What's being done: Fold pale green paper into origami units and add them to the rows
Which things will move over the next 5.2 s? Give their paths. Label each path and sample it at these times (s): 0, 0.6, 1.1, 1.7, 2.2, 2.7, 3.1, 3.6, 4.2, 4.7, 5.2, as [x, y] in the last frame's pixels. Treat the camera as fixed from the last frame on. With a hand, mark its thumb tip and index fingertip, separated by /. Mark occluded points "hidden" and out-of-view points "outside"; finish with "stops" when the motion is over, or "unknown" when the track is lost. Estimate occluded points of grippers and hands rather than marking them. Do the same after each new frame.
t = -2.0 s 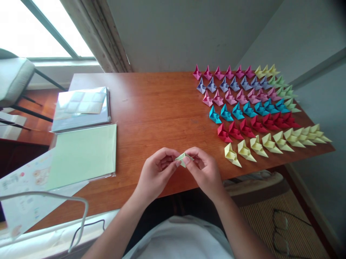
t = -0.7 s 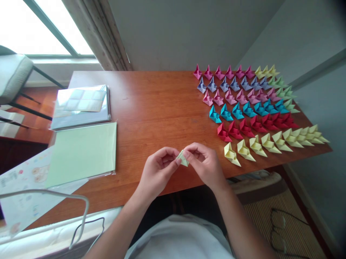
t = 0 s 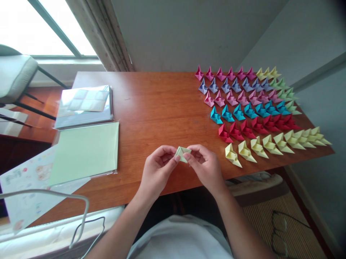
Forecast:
pale green origami boat: [182, 154] [184, 161] [182, 156] [183, 156] [183, 157] [180, 155] [181, 156] [178, 158] [178, 153] [174, 153] [174, 150]
left hand: [184, 157]/[178, 155] [190, 166]/[186, 165] [182, 160]/[185, 158] [186, 158]/[185, 154] [187, 161]/[185, 164] [184, 159]/[182, 162] [182, 155]/[181, 156] [181, 154]/[180, 158] [184, 156]/[179, 156] [184, 157]/[178, 155] [182, 157]/[179, 150]
right hand: [184, 155]/[185, 152] [185, 153]/[188, 158] [187, 151]/[184, 156] [188, 159]/[184, 148] [189, 156]/[187, 159] [187, 155]/[185, 159] [187, 155]/[184, 158] [184, 159]/[179, 160] [187, 155]/[181, 154] [183, 159]/[177, 160] [180, 156]/[178, 155]

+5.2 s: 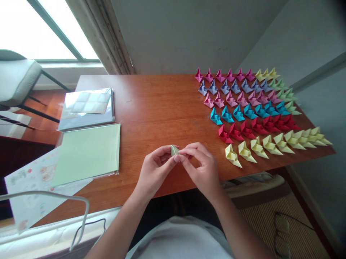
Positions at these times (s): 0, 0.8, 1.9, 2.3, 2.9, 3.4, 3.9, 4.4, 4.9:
pale green origami boat: [175, 151] [179, 153] [183, 160] [185, 161] [183, 161] [181, 156] stops
left hand: [182, 158]/[180, 150] [183, 157]/[184, 161] [186, 163]/[185, 171] [186, 164]/[185, 171] [187, 163]/[184, 171] [186, 159]/[182, 166] [185, 162]/[182, 169] [186, 163]/[182, 167] [184, 159]/[181, 160]
right hand: [181, 156]/[178, 155] [186, 155]/[184, 156] [184, 159]/[185, 163] [185, 158]/[185, 161] [184, 155]/[186, 160] [184, 157]/[186, 163] [186, 158]/[189, 167] [185, 157]/[187, 157] [184, 162]/[182, 159]

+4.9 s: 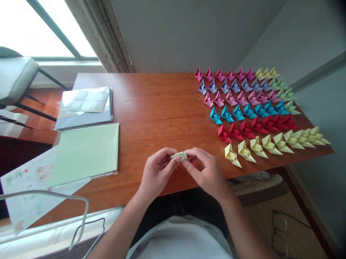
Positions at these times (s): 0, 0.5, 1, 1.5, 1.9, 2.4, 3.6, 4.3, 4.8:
pale green origami boat: [180, 156] [181, 157] [182, 157] [188, 157] [187, 158] [186, 161] [186, 159] [184, 158] [186, 160]
left hand: [183, 159]/[180, 160] [184, 162]/[180, 162] [185, 162]/[182, 160] [186, 161]/[184, 164] [186, 162]/[183, 166] [187, 167]/[183, 171] [187, 164]/[186, 162] [182, 162]/[184, 157] [183, 162]/[186, 161]
right hand: [183, 162]/[182, 159] [185, 160]/[182, 160] [186, 158]/[185, 160] [191, 159]/[190, 161] [188, 161]/[187, 162] [187, 163]/[186, 167] [191, 162]/[189, 162] [191, 158]/[187, 157] [191, 159]/[188, 159]

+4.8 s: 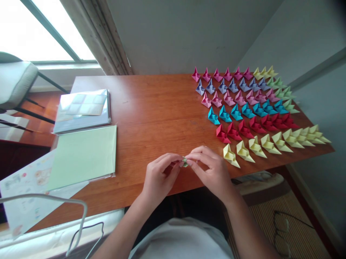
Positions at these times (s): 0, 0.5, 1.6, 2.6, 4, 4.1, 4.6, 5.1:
pale green origami boat: [184, 162] [185, 163] [185, 157] [186, 157] [184, 157] [184, 157] [183, 157] [207, 139]
left hand: [181, 163]/[184, 163] [182, 163]/[185, 164] [175, 157]/[175, 158] [177, 159]/[180, 159] [172, 156]/[176, 152] stops
right hand: [189, 160]/[186, 161] [190, 161]/[185, 163] [203, 156]/[200, 159] [201, 157]/[197, 160] [198, 158]/[195, 158] [197, 157]/[193, 158] [197, 159]/[194, 158] [225, 144]/[220, 146]

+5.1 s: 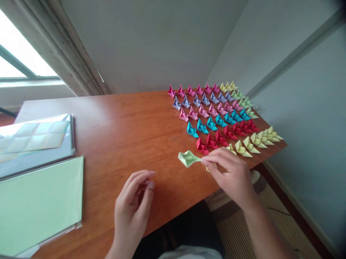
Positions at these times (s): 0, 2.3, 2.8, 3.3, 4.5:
pale green origami boat: [189, 158] [255, 114] stops
pale green paper sheet: [35, 205] [35, 205] [35, 205] [35, 205] [47, 207]
right hand: [205, 161]/[202, 164] [262, 113]/[266, 114] [237, 131]/[236, 130] [154, 202]/[150, 208] outside/[62, 210]

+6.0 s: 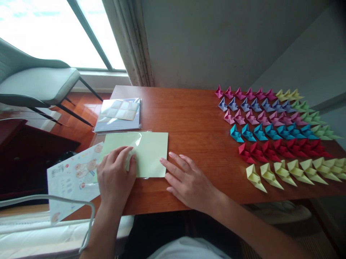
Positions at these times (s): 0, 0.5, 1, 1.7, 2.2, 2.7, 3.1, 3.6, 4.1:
pale green paper sheet: [143, 154] [186, 157] [192, 172] [199, 173] [197, 171] [195, 163] [200, 166] [197, 174] [196, 178]
left hand: [134, 156]/[134, 149] [134, 154]/[132, 148] [144, 162]/[144, 151] [177, 179]/[184, 161] [191, 180]/[191, 180] [191, 173]/[191, 167] [196, 180]/[193, 171] [191, 171]/[186, 162] [187, 171]/[183, 177]
right hand: [169, 189]/[167, 179] [206, 181]/[197, 181] [214, 165]/[213, 154] [219, 162]/[217, 152] [228, 163]/[215, 156] [249, 183]/[221, 155] [225, 169]/[225, 167] [222, 171]/[228, 160] [222, 172]/[223, 174]

